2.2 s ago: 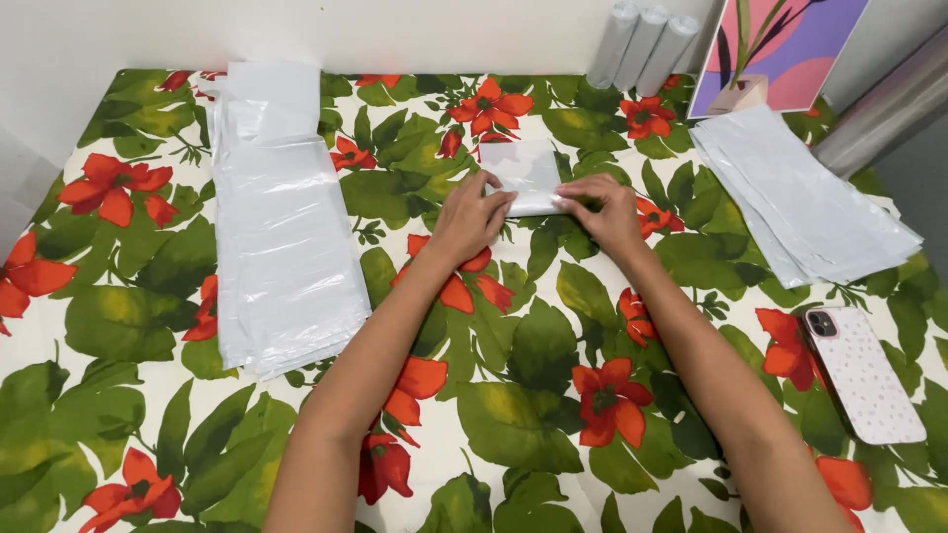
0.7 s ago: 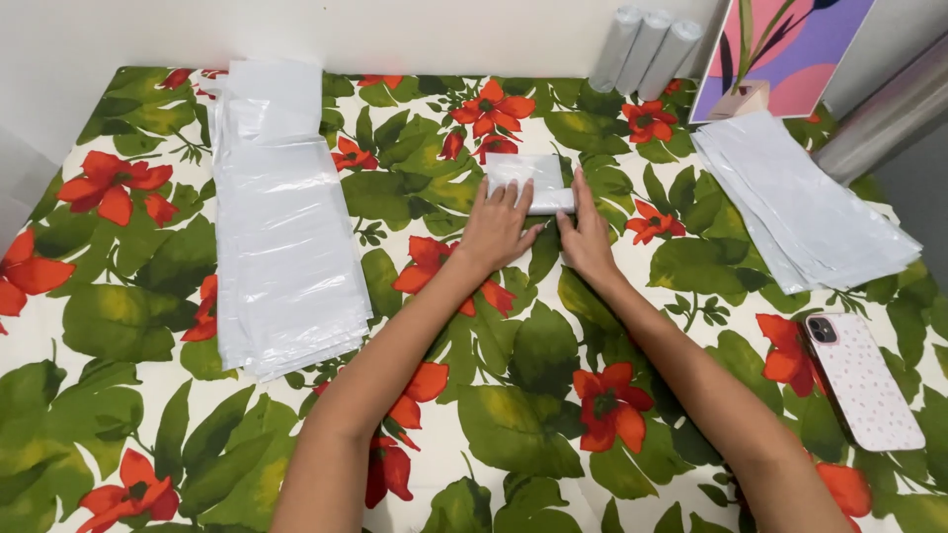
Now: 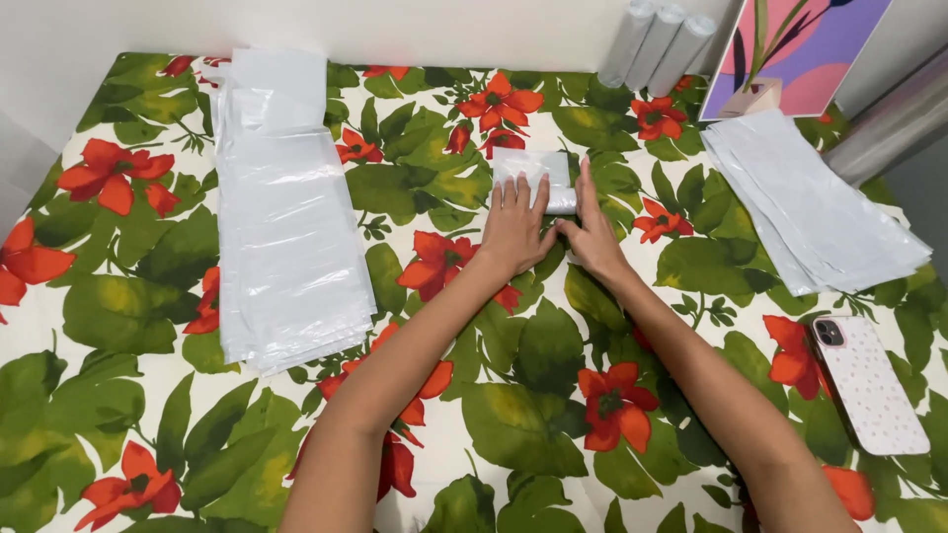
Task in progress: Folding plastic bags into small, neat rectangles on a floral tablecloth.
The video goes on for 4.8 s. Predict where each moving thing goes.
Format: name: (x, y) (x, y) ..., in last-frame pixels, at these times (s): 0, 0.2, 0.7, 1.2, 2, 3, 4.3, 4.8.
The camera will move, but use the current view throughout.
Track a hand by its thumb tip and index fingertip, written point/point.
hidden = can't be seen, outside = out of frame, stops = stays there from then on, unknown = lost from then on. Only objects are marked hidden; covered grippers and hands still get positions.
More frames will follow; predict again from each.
rolled white plastic bag: (536, 187) (533, 177) (530, 189) (538, 194) (556, 190) (548, 189) (550, 195) (554, 187)
left hand: (557, 231)/(544, 179) (554, 232)/(544, 182) (510, 218)/(514, 199) (517, 200)/(520, 187) (527, 192)/(543, 190) (522, 180)/(528, 175) (523, 196)/(533, 173) (537, 182)/(533, 184)
right hand: (558, 225)/(581, 155) (557, 220)/(543, 187) (552, 218)/(545, 200) (568, 211)/(569, 199) (571, 196)/(582, 189) (569, 188)/(572, 171) (566, 197)/(568, 174) (561, 180)/(560, 163)

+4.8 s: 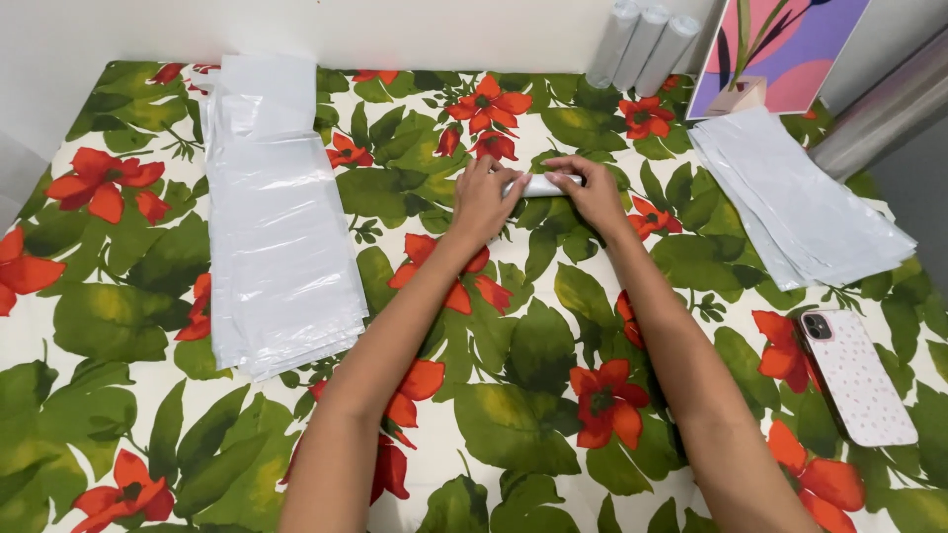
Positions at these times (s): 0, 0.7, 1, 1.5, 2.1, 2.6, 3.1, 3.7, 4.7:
rolled white plastic bag: (539, 185) (539, 177) (544, 180) (529, 185) (536, 192) (553, 194) (580, 181) (579, 182) (509, 151)
left hand: (523, 180)/(518, 182) (521, 169)/(526, 156) (535, 171)/(533, 161) (516, 197)/(523, 170) (518, 200)/(519, 171) (514, 192)/(539, 176) (396, 251)/(396, 225) (346, 302)/(345, 276) (547, 173)/(533, 160)
right hand: (546, 178)/(544, 161) (548, 175)/(545, 138) (541, 195)/(535, 161) (554, 195)/(542, 176) (553, 214)/(550, 175) (575, 181)/(563, 178) (601, 165)/(597, 164) (593, 160)/(597, 147) (494, 137)/(492, 122)

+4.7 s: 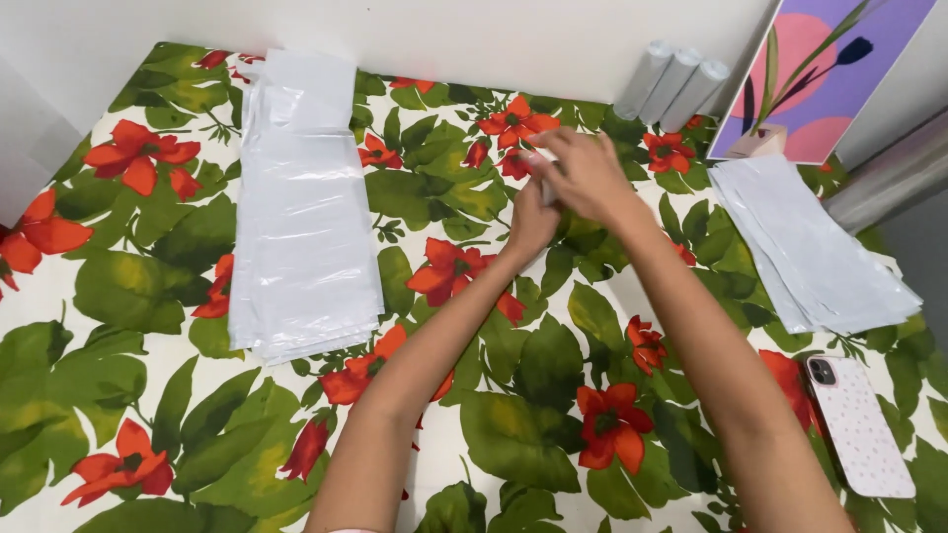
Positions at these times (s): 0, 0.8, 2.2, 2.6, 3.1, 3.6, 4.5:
rolled white plastic bag: (545, 172) (574, 192) (632, 207) stops
flat translucent white plastic bag: hidden hidden (306, 196) (305, 195) (337, 183) (411, 196) (572, 144)
left hand: (575, 197)/(561, 182) (581, 208)/(578, 193) (341, 301)/(345, 284) (340, 272)/(346, 272) (420, 259)/(423, 256) (476, 305)/(478, 296) (574, 280)/(585, 263)
right hand: (531, 156)/(528, 142) (565, 180)/(566, 161) (672, 179)/(666, 166) (584, 193)/(577, 182) (442, 215)/(402, 258) (426, 165)/(411, 165) (595, 26)/(592, 30)

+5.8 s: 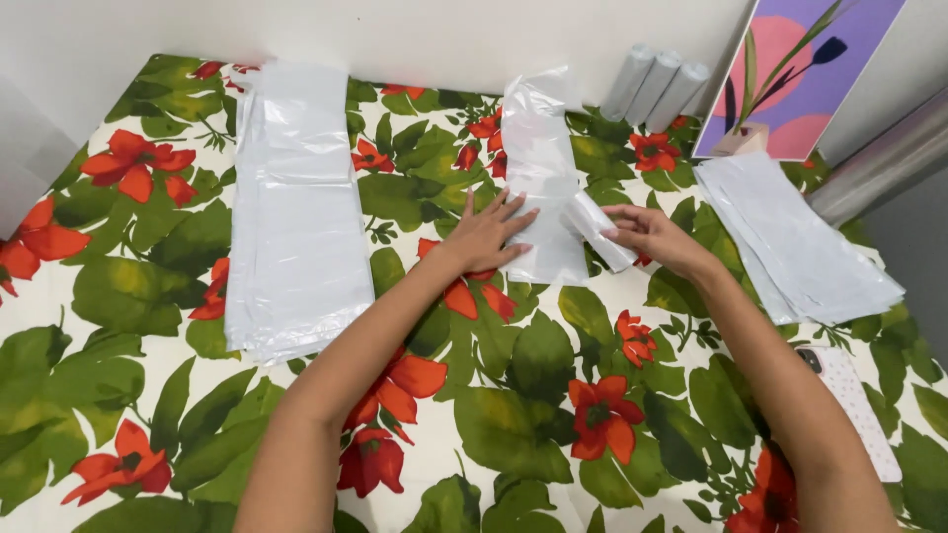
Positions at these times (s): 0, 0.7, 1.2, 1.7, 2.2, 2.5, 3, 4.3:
rolled white plastic bag: (598, 231) (532, 272) (535, 271) (535, 271) (546, 270) (553, 271) (544, 272) (550, 263)
left hand: (530, 249)/(538, 217) (522, 234)/(535, 215) (521, 235)/(535, 216) (522, 235)/(534, 216) (525, 284)/(525, 262) (525, 275)/(526, 261) (523, 278)/(525, 260) (516, 258)/(536, 259)
right hand: (607, 235)/(596, 212) (552, 276)/(537, 266) (556, 293)/(538, 268) (560, 284)/(541, 269) (564, 281)/(554, 257) (572, 287)/(570, 263) (567, 289)/(564, 273) (563, 264)/(563, 248)

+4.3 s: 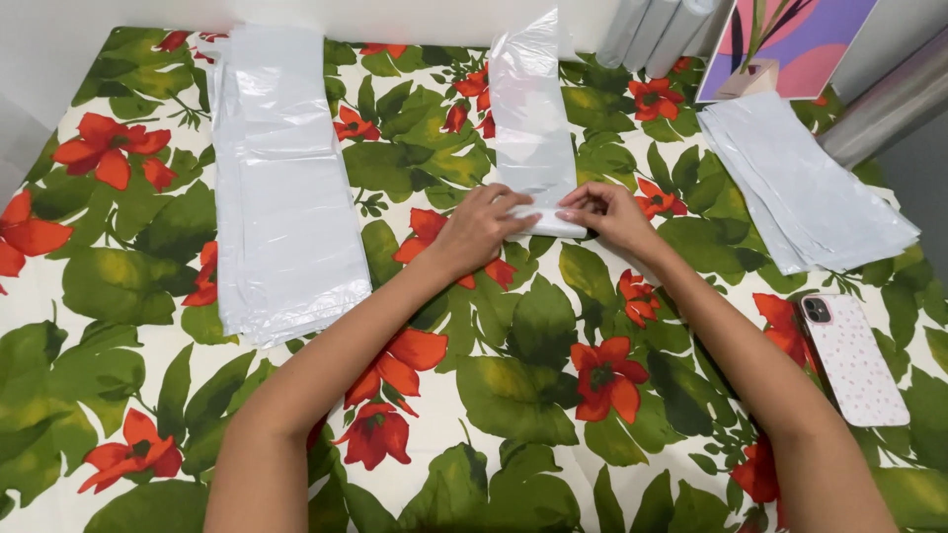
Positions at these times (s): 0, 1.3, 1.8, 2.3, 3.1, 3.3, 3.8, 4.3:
left hand: (513, 220)/(533, 220) (535, 221)/(528, 213) (530, 211)/(540, 210) (531, 217)/(533, 219) (531, 235)/(540, 217) stops
right hand: (562, 223)/(561, 206) (577, 220)/(584, 198) (575, 217)/(579, 196) (572, 235)/(574, 216) stops

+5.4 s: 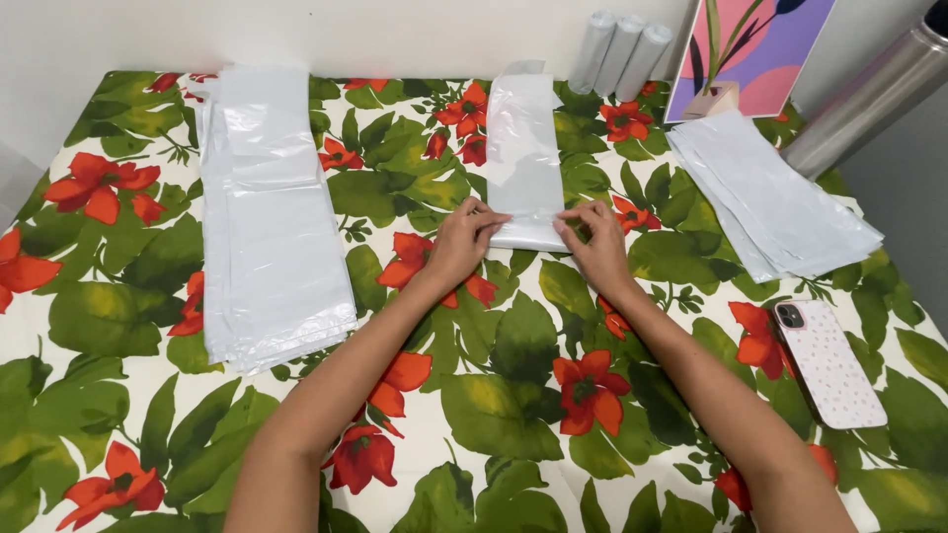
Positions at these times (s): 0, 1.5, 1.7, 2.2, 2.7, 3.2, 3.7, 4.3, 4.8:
rolled white plastic bag: (527, 237) (533, 236) (534, 236) (533, 229) (530, 229) (529, 225) (532, 222) (535, 224) (529, 215)
left hand: (495, 227)/(507, 220) (508, 234)/(521, 229) (514, 255)/(518, 231) (504, 230)/(516, 213) (505, 240)/(511, 223) (505, 235)/(512, 221) (498, 223)/(517, 216) (506, 232)/(514, 216) (502, 213)/(510, 199)
right hand: (558, 228)/(559, 217) (555, 228)/(558, 217) (550, 245)/(552, 225) (557, 232)/(558, 211) (556, 222)/(564, 213) (554, 233)/(554, 219) (553, 216)/(562, 196) (562, 231)/(561, 215) (554, 214)/(558, 201)

